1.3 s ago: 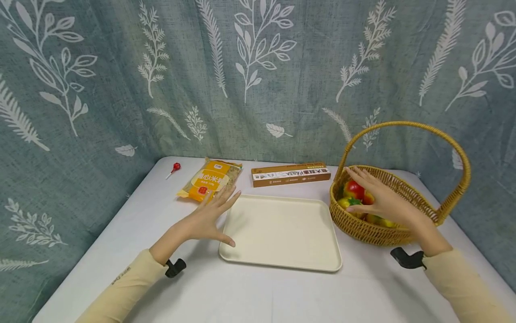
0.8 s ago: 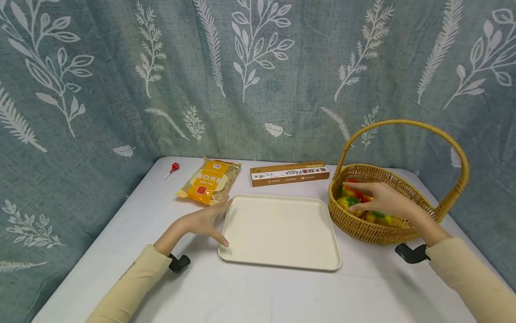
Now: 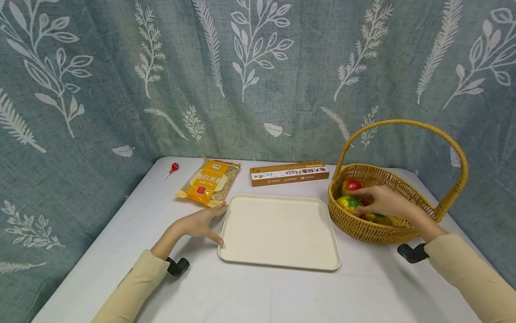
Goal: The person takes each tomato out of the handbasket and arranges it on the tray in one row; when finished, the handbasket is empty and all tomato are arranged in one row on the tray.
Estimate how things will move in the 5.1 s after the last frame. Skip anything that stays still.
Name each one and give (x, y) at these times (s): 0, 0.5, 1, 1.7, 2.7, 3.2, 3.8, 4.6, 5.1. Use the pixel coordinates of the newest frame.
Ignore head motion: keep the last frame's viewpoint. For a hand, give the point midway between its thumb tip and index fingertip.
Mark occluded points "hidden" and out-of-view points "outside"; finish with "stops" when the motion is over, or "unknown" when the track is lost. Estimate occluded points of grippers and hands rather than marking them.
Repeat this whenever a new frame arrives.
yellow-red tomato: (349, 205) (349, 206) (350, 206) (351, 204) (336, 190) (313, 189) (287, 192) (251, 207) (244, 217)
right hand: (352, 201) (352, 201) (352, 203) (355, 201) (344, 188) (322, 187) (295, 190) (259, 203) (251, 211)

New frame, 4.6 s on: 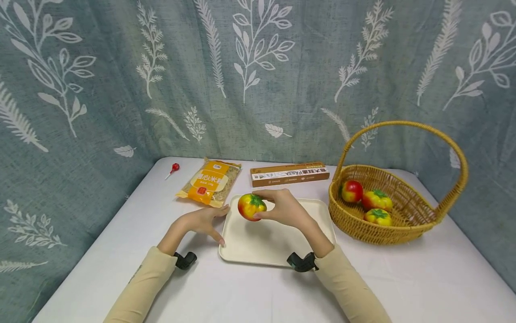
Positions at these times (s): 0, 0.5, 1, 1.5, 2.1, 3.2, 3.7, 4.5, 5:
yellow-red tomato: (252, 207) (245, 217) stops
right hand: (260, 203) (252, 211) (249, 213) (250, 214) (252, 209) (282, 189) (300, 188) (331, 173) (342, 173)

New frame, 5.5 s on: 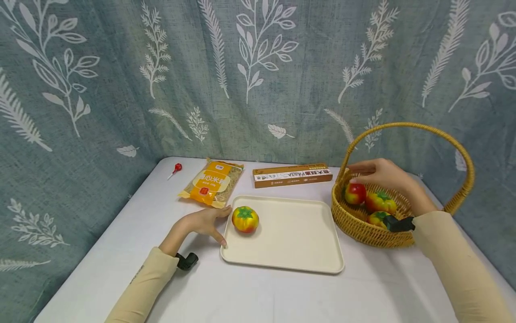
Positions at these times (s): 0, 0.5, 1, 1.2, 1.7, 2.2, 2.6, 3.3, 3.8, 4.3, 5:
yellow-red tomato: (355, 194) (355, 194) (355, 193) (354, 193) (355, 193) (356, 190) (358, 188) (358, 184) (353, 180) (349, 176) (332, 178)
right hand: (352, 173) (352, 178) (352, 182) (351, 183) (353, 185) (354, 182) (358, 180) (360, 179) (360, 176) (358, 173) (344, 174)

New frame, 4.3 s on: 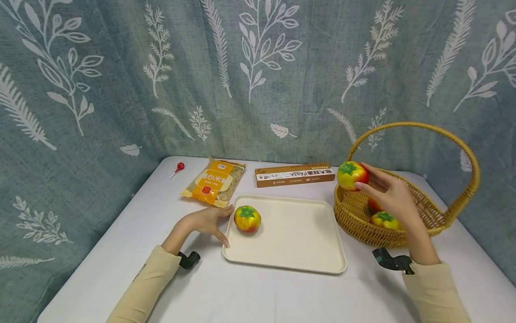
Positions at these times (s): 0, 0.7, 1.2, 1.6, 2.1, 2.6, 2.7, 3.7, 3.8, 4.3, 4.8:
yellow-red tomato: (352, 176) (335, 177) (317, 187) (301, 197) (284, 216) (281, 224) (283, 224) (278, 220) stops
right hand: (361, 173) (346, 174) (328, 182) (312, 192) (293, 210) (289, 217) (292, 218) (288, 216) stops

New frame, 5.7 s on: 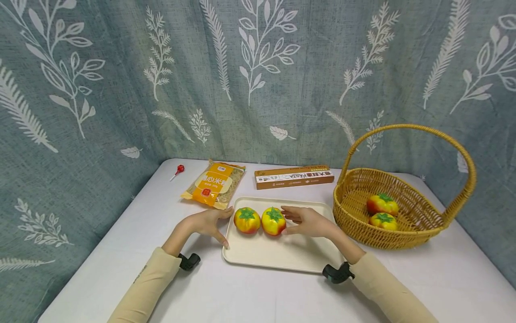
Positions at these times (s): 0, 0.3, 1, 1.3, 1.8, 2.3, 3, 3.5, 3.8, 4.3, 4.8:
right hand: (288, 217) (290, 215) (305, 205) (311, 202) (338, 189) (354, 184) (369, 184) (376, 178) (380, 181) (382, 187) (381, 192)

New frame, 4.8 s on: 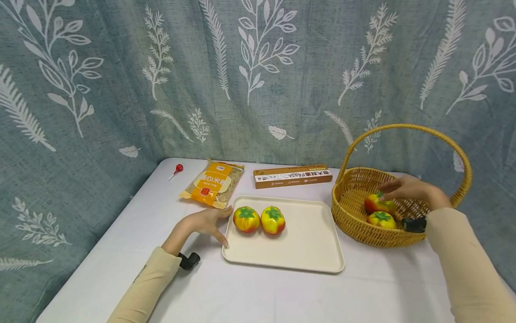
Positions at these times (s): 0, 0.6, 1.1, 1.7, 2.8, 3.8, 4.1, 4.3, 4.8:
yellow-red tomato: (379, 204) (379, 204) (379, 200) (382, 191) (371, 180) (352, 183) (341, 189) (334, 191) (320, 199)
right hand: (379, 191) (380, 198) (382, 193) (384, 184) (378, 175) (357, 180) (346, 185) (340, 188) (324, 195)

